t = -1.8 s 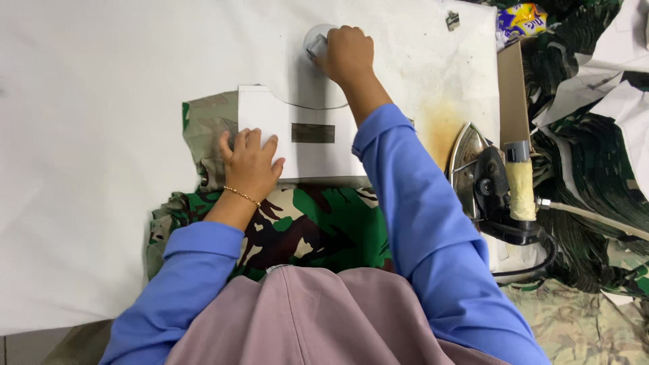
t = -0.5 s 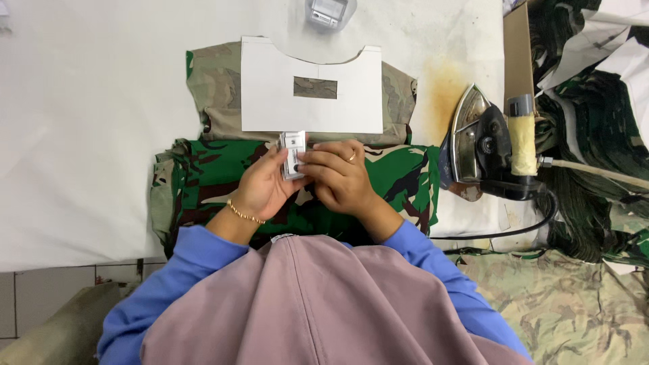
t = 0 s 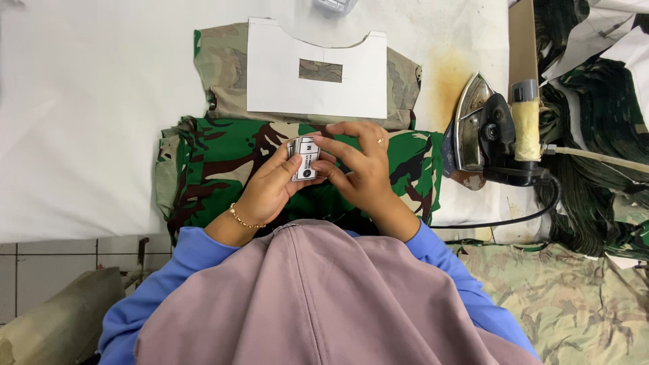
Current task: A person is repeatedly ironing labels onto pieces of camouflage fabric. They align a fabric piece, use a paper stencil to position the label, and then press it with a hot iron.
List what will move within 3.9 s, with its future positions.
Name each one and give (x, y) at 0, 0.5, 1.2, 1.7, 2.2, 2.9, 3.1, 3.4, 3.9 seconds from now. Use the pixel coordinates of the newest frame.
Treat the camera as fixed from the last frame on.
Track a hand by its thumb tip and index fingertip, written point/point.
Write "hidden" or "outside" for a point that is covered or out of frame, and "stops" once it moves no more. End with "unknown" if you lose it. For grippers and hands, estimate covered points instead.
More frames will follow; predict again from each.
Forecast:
stack of white labels: (303, 158) (307, 153) (247, 106) (288, 69) (300, 87) (297, 85) (262, 66) stops
white size label: hidden hidden (336, 106) (322, 74) stops
left hand: (296, 153)/(311, 136) (301, 148)/(314, 130) (259, 121)/(254, 93) (290, 70)/(287, 64) (301, 80)/(307, 68) (294, 86)/(299, 72) (265, 64)/(260, 60) (266, 63)/(253, 64) (265, 70)/(252, 64)
right hand: (312, 163)/(316, 137) (314, 154)/(321, 152) (349, 105)/(348, 100) (338, 69)/(340, 57) (317, 90)/(326, 71) (320, 85)/(332, 65) (329, 79)/(336, 68) (313, 85)/(322, 66) (335, 80)/(337, 67)

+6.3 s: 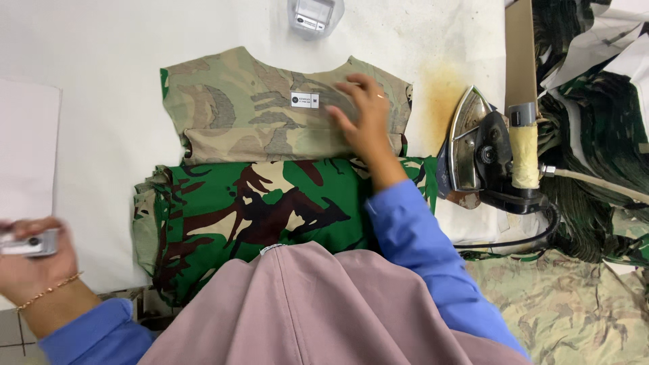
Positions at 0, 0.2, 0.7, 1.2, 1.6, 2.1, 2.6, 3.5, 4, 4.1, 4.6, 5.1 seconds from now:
steam iron: (490, 152) (490, 152) (467, 145) (315, 95) (353, 107) (487, 153) stops
stack of white labels: (30, 243) (58, 217) (81, 218) (75, 242) (101, 234) (116, 262) (247, 255) (179, 277) (187, 156) (169, 120) (189, 57) (167, 86)
camouflage fabric piece: (292, 206) (292, 206) (292, 206) (292, 206) (292, 206) (292, 206) (290, 206) (299, 210) (291, 182) (292, 159) (290, 130) (293, 125)
left hand: outside/(5, 229) (47, 213)/(42, 187) (69, 212)/(72, 199) (66, 240)/(49, 204) (88, 217)/(88, 197) (148, 248)/(137, 246) (249, 250)/(253, 243) (184, 282)/(194, 269) (200, 151)/(200, 147) (182, 114)/(184, 109) (203, 63)/(200, 50) (198, 98)/(187, 84)
right hand: (333, 107)/(339, 84) (482, 104)/(507, 78) (472, 122)/(485, 105) (283, 98)/(290, 64) (330, 101)/(343, 82) (488, 125)/(514, 119) (293, 264)/(297, 253) (418, 262)/(400, 245) (382, 156)/(374, 150) (394, 128)/(386, 120) (379, 82)/(377, 73) (404, 109)/(399, 106)

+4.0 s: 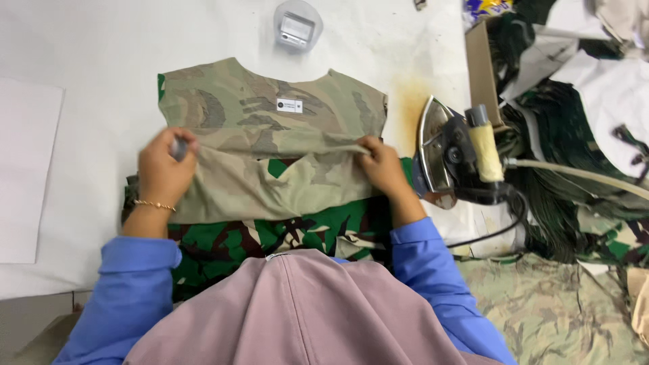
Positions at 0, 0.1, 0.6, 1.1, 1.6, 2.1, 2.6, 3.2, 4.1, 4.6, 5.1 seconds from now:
stack of white labels: (180, 149) (165, 115) (186, 66) (165, 85) (169, 133) (194, 81) (189, 77) (226, 77) (262, 107) stops
camouflage fabric piece: (279, 188) (279, 164) (278, 137) (280, 130) (278, 174) (277, 137) (276, 135) (272, 134) (276, 136) (283, 133) (282, 131)
left hand: (192, 145)/(192, 141) (177, 110)/(179, 106) (198, 72)/(197, 60) (192, 98)/(183, 84) (190, 142)/(187, 135) (191, 89)/(210, 66) (185, 85)/(194, 70) (220, 78)/(230, 65) (253, 101)/(260, 93) (256, 110)/(262, 97) (255, 108)/(262, 96)
right hand: (360, 154)/(353, 148) (370, 128)/(362, 121) (356, 91)/(354, 83) (378, 112)/(373, 109) (371, 141)/(363, 121) (363, 113)/(347, 83) (356, 116)/(345, 97) (293, 93)/(294, 89) (294, 103)/(284, 98) (336, 89)/(337, 82) (340, 81)/(337, 71)

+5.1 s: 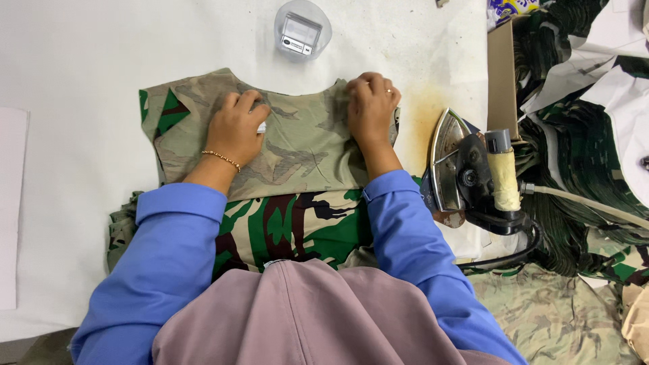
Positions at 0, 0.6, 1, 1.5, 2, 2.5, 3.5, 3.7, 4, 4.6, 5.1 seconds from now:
stack of white labels: (262, 128) (275, 140) (270, 146) (227, 123) (222, 172) (233, 242) (249, 227) (254, 226) (258, 226) (247, 217) (267, 113)
white size label: hidden hidden hidden hidden hidden hidden hidden hidden hidden (282, 221) (288, 119)
left hand: (255, 129)/(263, 116) (275, 141)/(276, 128) (266, 151)/(270, 140) (228, 133)/(235, 107) (236, 178)/(238, 150) (236, 225)/(240, 183) (261, 236)/(242, 177) (263, 239)/(245, 181) (266, 236)/(245, 181) (257, 215)/(253, 172) (276, 125)/(272, 112)
right hand: (351, 98)/(349, 89) (329, 172)/(337, 135) (354, 151)/(362, 127) (312, 156)/(326, 110) (339, 172)/(354, 130) (238, 249)/(229, 227) (255, 232)/(263, 222) (261, 230)/(264, 224) (262, 224)/(268, 209) (294, 211)/(300, 207) (298, 121)/(299, 114)

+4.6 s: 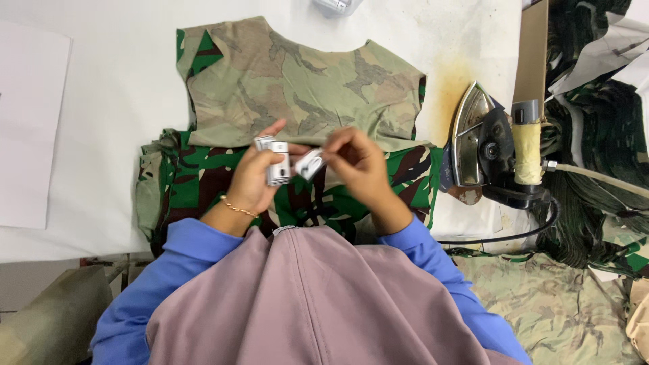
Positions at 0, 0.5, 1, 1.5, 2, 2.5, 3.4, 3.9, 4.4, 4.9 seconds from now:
steam iron: (493, 149) (493, 149) (493, 149) (493, 149) (493, 149) (493, 149) (493, 149) (493, 149) (404, 107) (376, 93)
stack of white labels: (275, 161) (299, 66) (296, 78) (297, 77) (297, 78) (297, 78) (297, 80) (117, 115) (113, 171) (103, 181)
white size label: (310, 163) (318, 78) stops
left hand: (286, 158)/(283, 118) (307, 79)/(304, 65) (301, 86)/(303, 66) (301, 87)/(302, 64) (303, 88)/(305, 66) (303, 88)/(304, 68) (302, 86)/(305, 65) (106, 83)/(121, 65) (86, 141)/(110, 146) (102, 159)/(99, 162)
right hand: (323, 155)/(329, 151) (329, 78)/(330, 70) (321, 86)/(325, 63) (327, 89)/(328, 71) (324, 85)/(323, 72) (325, 86)/(325, 73) (328, 87)/(330, 75) (509, 124)/(534, 113) (391, 94)/(414, 74) (359, 55)/(379, 61)

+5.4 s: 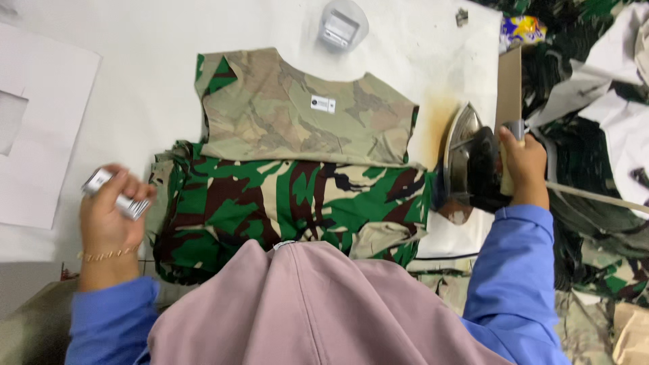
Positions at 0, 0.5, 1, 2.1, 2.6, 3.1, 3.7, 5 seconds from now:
stack of white labels: (117, 194) (199, 216) (295, 232) (207, 250) (164, 159) (193, 106) (214, 82) (287, 68)
camouflage fabric piece: (296, 204) (294, 209) (301, 202) (303, 208) (293, 184) (303, 152) (298, 128) (303, 128)
left hand: (127, 173)/(121, 177) (230, 216)/(222, 211) (291, 235)/(295, 229) (199, 260)/(209, 245) (189, 178)/(188, 164) (216, 123)/(212, 107) (216, 96)/(227, 64) (279, 76)/(287, 62)
right hand: (500, 130)/(514, 140) (302, 229)/(311, 222) (324, 263)/(330, 239) (424, 271)/(415, 255) (429, 212)/(427, 200) (409, 150)/(405, 135) (395, 126)/(392, 93) (332, 82)/(331, 77)

